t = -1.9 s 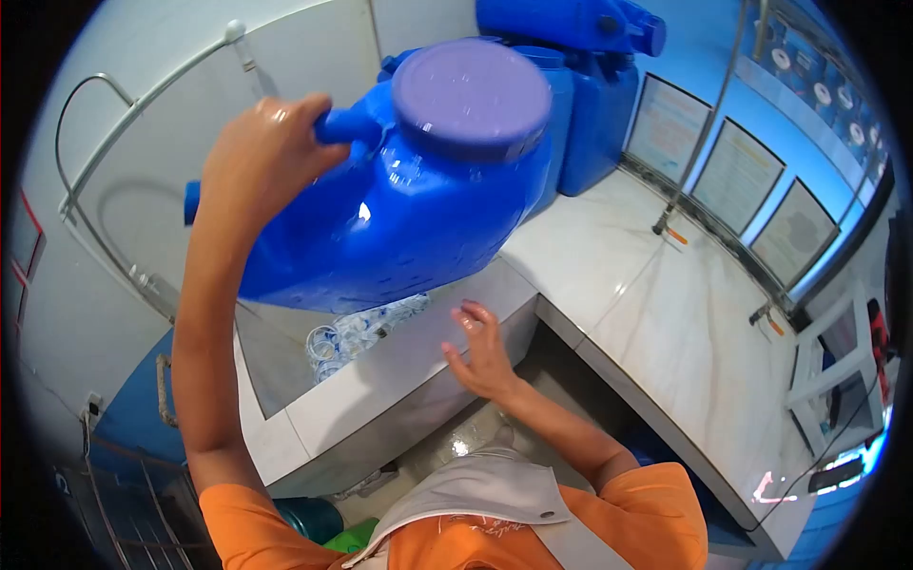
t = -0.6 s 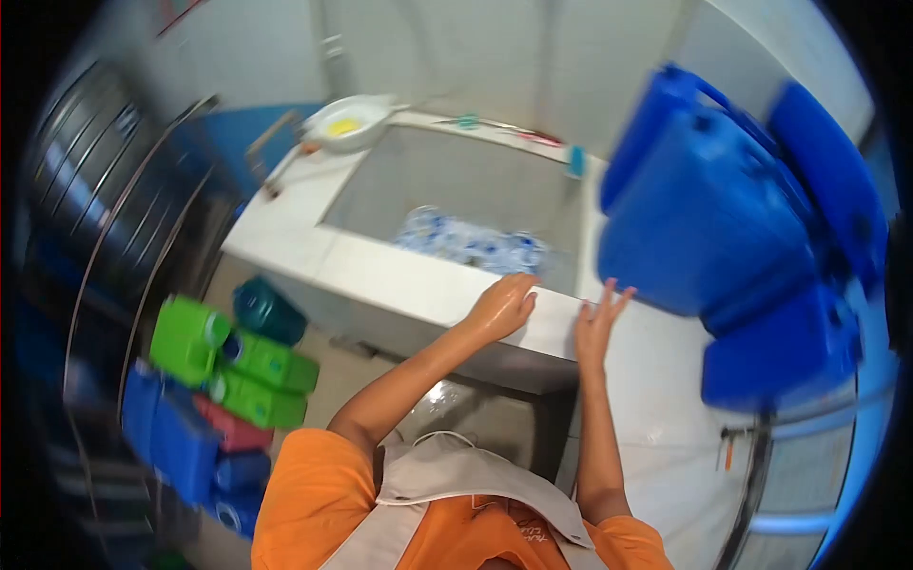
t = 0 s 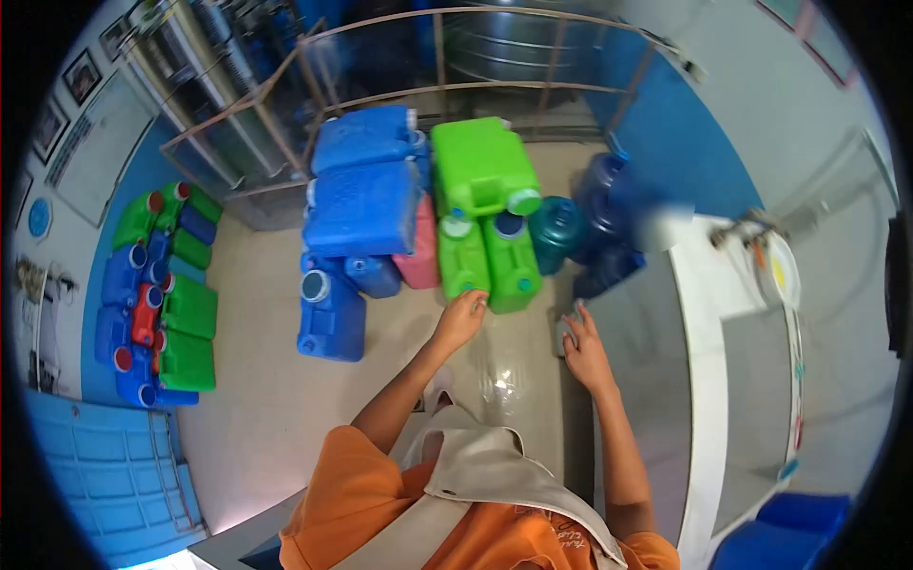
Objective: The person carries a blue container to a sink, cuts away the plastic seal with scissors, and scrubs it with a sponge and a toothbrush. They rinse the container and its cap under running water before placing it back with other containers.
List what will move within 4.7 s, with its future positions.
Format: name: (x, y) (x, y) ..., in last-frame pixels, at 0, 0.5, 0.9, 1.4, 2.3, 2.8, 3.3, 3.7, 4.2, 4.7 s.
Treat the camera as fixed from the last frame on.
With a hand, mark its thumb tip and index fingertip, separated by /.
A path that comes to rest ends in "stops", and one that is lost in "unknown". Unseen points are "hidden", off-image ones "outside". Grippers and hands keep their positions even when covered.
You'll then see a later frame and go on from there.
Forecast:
blue water container: (331, 316) (318, 302) (340, 319) (427, 264) (766, 407) (759, 390) (764, 407) (755, 433) stops
round blue container cap: (312, 285) (310, 279) (343, 292) (402, 225) (787, 438) (780, 423) (781, 440) (765, 475) stops
scissors with teal handles: (803, 367) (803, 367) (803, 367) (803, 367) (803, 367) (803, 359) (819, 381) (775, 490) (776, 481) (786, 472)
clear plastic cap seal: (312, 286) (306, 274) (338, 286) (412, 219) (823, 440) (806, 405) (809, 425) (795, 468) stops
small blue spout seal: hidden hidden hidden hidden (775, 355) (766, 350) (772, 354) (768, 386) stops
left hand: (486, 300)/(488, 290) (312, 302)/(305, 300) (343, 321)/(335, 319) (359, 259)/(357, 250) (780, 403)/(785, 393) (772, 397)/(779, 389) (774, 407)/(779, 398) (763, 453)/(766, 435) stops
right hand: (572, 330)/(570, 313) (406, 258)/(402, 251) (398, 274)/(394, 269) (556, 230)/(551, 216) (796, 483)/(798, 476) (808, 367)/(810, 365) (819, 386)/(817, 393) (786, 485)/(766, 502) (788, 478)/(769, 490) (790, 467)/(785, 483)

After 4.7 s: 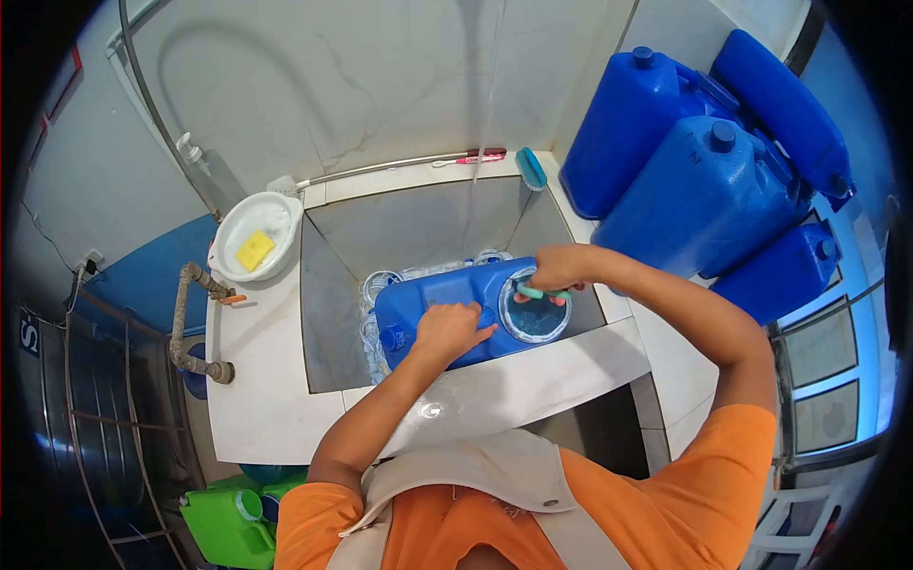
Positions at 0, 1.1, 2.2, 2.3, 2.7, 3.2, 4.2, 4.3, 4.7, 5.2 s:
blue water container: (464, 312) (463, 314) (407, 282) (404, 280) (393, 290) (400, 291) (420, 280) (419, 282) (422, 275) (429, 270)
round blue container cap: (535, 308) (535, 305) (336, 229) (331, 235) (325, 249) (348, 243) (377, 227) (374, 229) (370, 230) (379, 225)
scissors with teal handles: (534, 292) (507, 254) (525, 267) (500, 297) (453, 324) (465, 341) (502, 314) (504, 314) (506, 315) (514, 317)
clear plastic cap seal: (535, 309) (535, 307) (505, 275) hidden hidden hidden hidden hidden hidden hidden
small blue spout seal: (394, 338) (395, 337) (416, 289) (413, 280) (404, 328) (441, 340) (468, 333) (468, 334) (483, 311) (496, 304)
left hand: (495, 327)/(469, 319) (496, 326)/(469, 317) (382, 236)/(381, 241) (376, 234)/(376, 240) (368, 268)/(368, 271) (404, 274)/(400, 277) (435, 268)/(424, 264) (434, 269)/(424, 265) (438, 249)/(426, 253) (449, 242)/(437, 248)
right hand: (528, 296)/(553, 297) (518, 262)/(514, 242) (521, 256)/(519, 260) (488, 290)/(487, 312) (456, 305)/(460, 348) (472, 316)/(479, 362) (506, 298)/(532, 327) (505, 302)/(527, 338) (511, 300)/(523, 347) (515, 304)/(530, 348)

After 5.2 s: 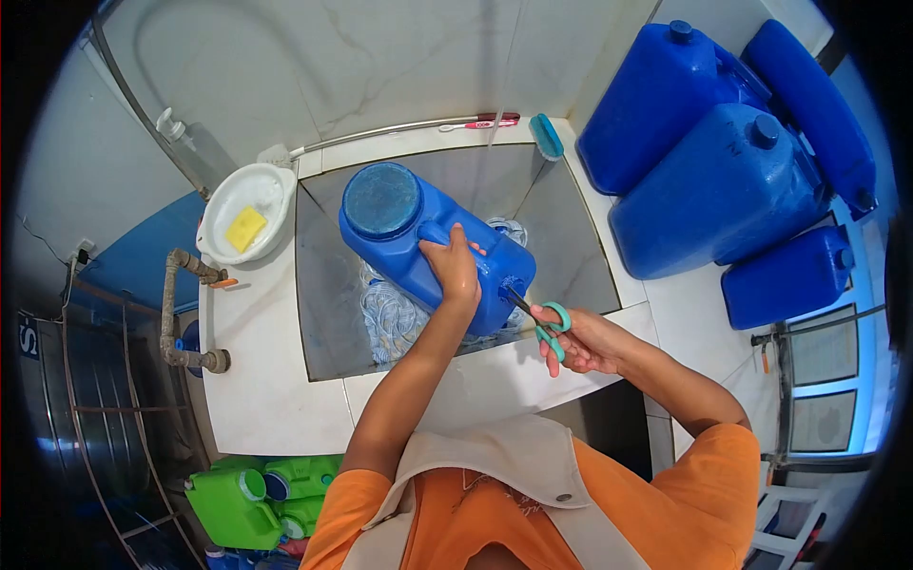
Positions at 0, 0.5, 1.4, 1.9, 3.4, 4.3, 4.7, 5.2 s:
blue water container: (437, 249) (438, 247) (439, 245) (441, 250) (440, 252) (447, 246) (419, 248) (398, 263)
round blue container cap: (381, 199) (385, 196) (387, 197) (390, 200) (398, 201) (401, 189) (354, 198) (352, 214)
scissors with teal handles: (541, 322) (545, 319) (544, 323) (538, 336) (507, 275) (537, 245) (564, 260) (402, 140)
small blue spout seal: (511, 289) (516, 289) (524, 285) (523, 292) (520, 288) (530, 278) (554, 283) (525, 290)
left hand: (460, 220)/(446, 225) (464, 218)/(449, 223) (469, 214)/(456, 221) (474, 224)/(459, 230) (482, 223)/(469, 234) (478, 214)/(474, 215) (420, 209)/(419, 214) (361, 278)/(359, 273)
right hand: (538, 300)/(550, 347) (534, 313)/(555, 350) (537, 314)/(559, 350) (532, 336)/(557, 366) (528, 296)/(538, 270) (543, 260)/(548, 248) (574, 268)/(582, 265) (407, 138)/(408, 131)

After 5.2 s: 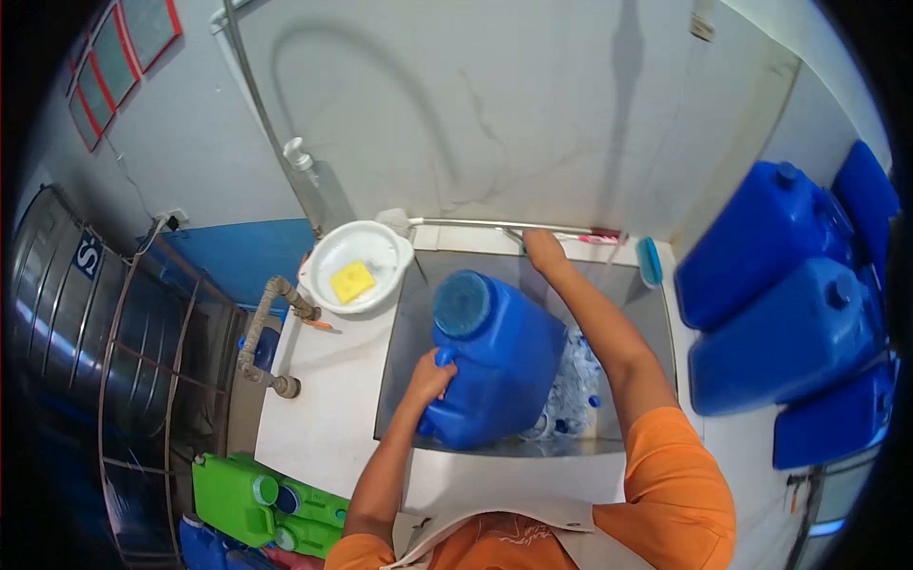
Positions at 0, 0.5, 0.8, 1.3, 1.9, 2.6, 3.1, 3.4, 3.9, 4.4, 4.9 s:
blue water container: (492, 361) (482, 364) (480, 370) (503, 373) (516, 376) (517, 351) (521, 341) (497, 341) (483, 347) stops
round blue container cap: (461, 304) (461, 295) (465, 311) (567, 310) (576, 320) (504, 277) (517, 274) (454, 280) (430, 292) stops
yellow sponge: (351, 282) (336, 275) (397, 249) (503, 323) (516, 330) (517, 323) (480, 373) (457, 402) (523, 331) (549, 355) (542, 320)
left hand: (454, 365)/(453, 359) (451, 364)/(445, 350) (461, 360)/(449, 342) (527, 362)/(505, 353) (531, 373)/(504, 364) (497, 317)/(483, 327) (502, 311)/(483, 317) (452, 309)/(444, 330) (430, 317)/(430, 340) (430, 316)/(430, 339) (426, 323)/(426, 344)
right hand: (525, 241)/(528, 234) (335, 281)/(340, 252) (396, 256)/(398, 232) (507, 329)/(508, 315) (515, 329)/(519, 319) (533, 326)/(534, 308) (496, 373)/(486, 361) (474, 420)/(460, 407) (524, 333)/(528, 321) (540, 349)/(541, 345) (539, 317)/(537, 315)

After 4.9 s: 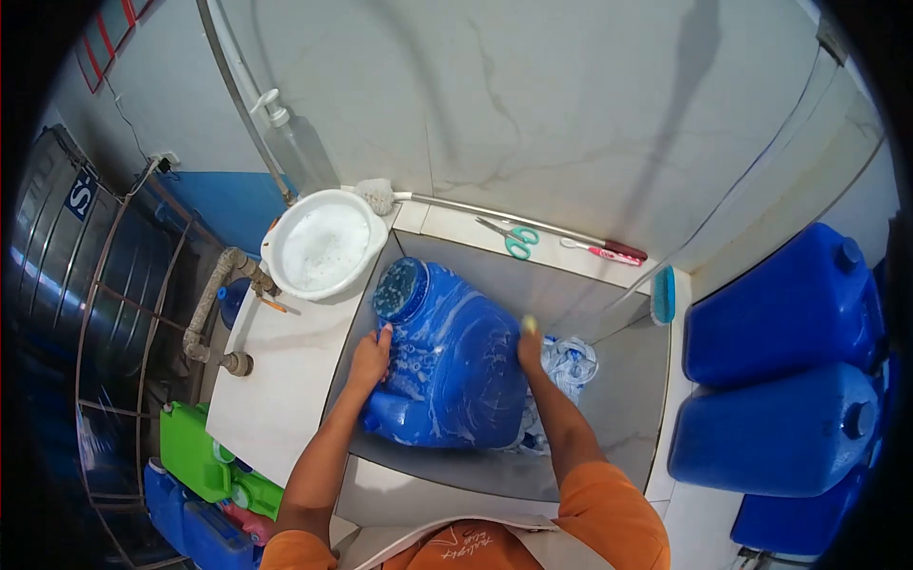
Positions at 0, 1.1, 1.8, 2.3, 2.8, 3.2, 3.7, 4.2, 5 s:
blue water container: (447, 358) (488, 402) (478, 383) (482, 393) (486, 403) (486, 381) (468, 379) (477, 379) (486, 409)
round blue container cap: (399, 288) (478, 446) (407, 423) (415, 432) (386, 405) (384, 410) (394, 421) (411, 423) (537, 400)
yellow sponge: (529, 326) (543, 360) (470, 312) (554, 327) (511, 374) (567, 358) (539, 337) (541, 359) (543, 439)
left hand: (390, 321)/(387, 343) (447, 389)/(431, 388) (461, 344)/(456, 310) (498, 359)/(490, 333) (496, 405)/(490, 372) (466, 348)/(457, 331) (432, 319)/(422, 313) (462, 321)/(444, 305) (494, 365)/(472, 357)
right hand: (526, 324)/(525, 321) (538, 355)/(530, 357) (493, 305)/(500, 286) (539, 319)/(544, 316) (522, 344)/(512, 348) (557, 350)/(551, 352) (537, 333)/(536, 327) (463, 361)/(456, 348) (543, 446)/(531, 426)

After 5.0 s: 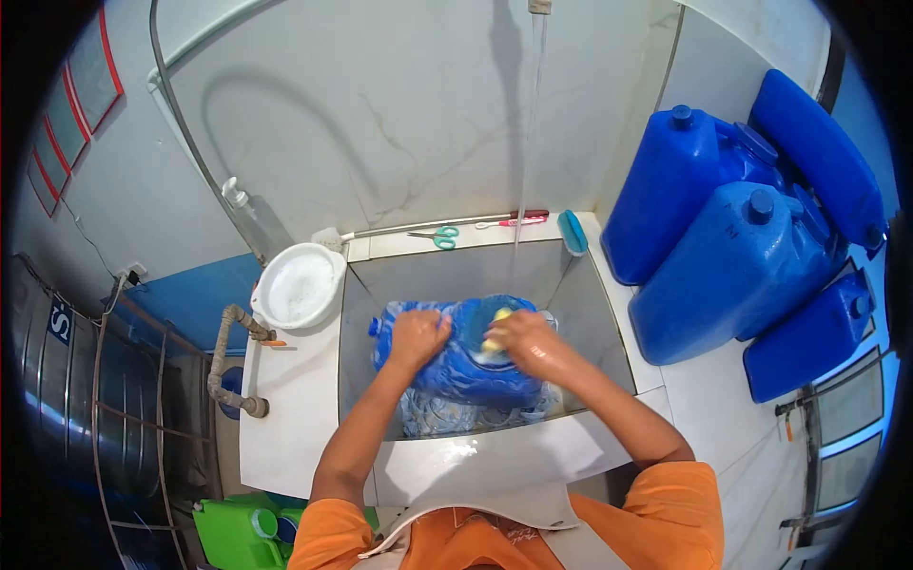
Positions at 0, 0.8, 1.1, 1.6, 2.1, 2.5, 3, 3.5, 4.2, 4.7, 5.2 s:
blue water container: (459, 351) (476, 345) (475, 340) (482, 333) (518, 308) (510, 308) (498, 326) (505, 339) (508, 337) (470, 347) (462, 375)
round blue container cap: (494, 329) (491, 288) (487, 273) (513, 264) (570, 272) (563, 258) (553, 278) (565, 315) (564, 319) (544, 279) (502, 258)
yellow sponge: (496, 331) (623, 415) (623, 415) (623, 415) (623, 415) (623, 415) (623, 415) (623, 415) (623, 415) (623, 415) hidden
left hand: (450, 313)/(434, 316) (471, 336)/(442, 327) (473, 321)/(449, 318) (487, 301)/(470, 294) (532, 272)/(528, 257) (520, 260)/(516, 249) (519, 311)/(506, 296) (514, 323)/(507, 311) (510, 319)/(507, 308) (457, 334)/(462, 326) (448, 389)/(448, 370)
right hand: (503, 343)/(488, 332) (610, 361)/(616, 361) (506, 222)/(504, 228) (510, 221)/(507, 231) (506, 209)/(500, 215) (511, 214)/(506, 218) (512, 273)/(543, 246) (533, 329)/(542, 311) (562, 358)/(538, 302) (559, 262)/(533, 247) (509, 263)/(510, 251)

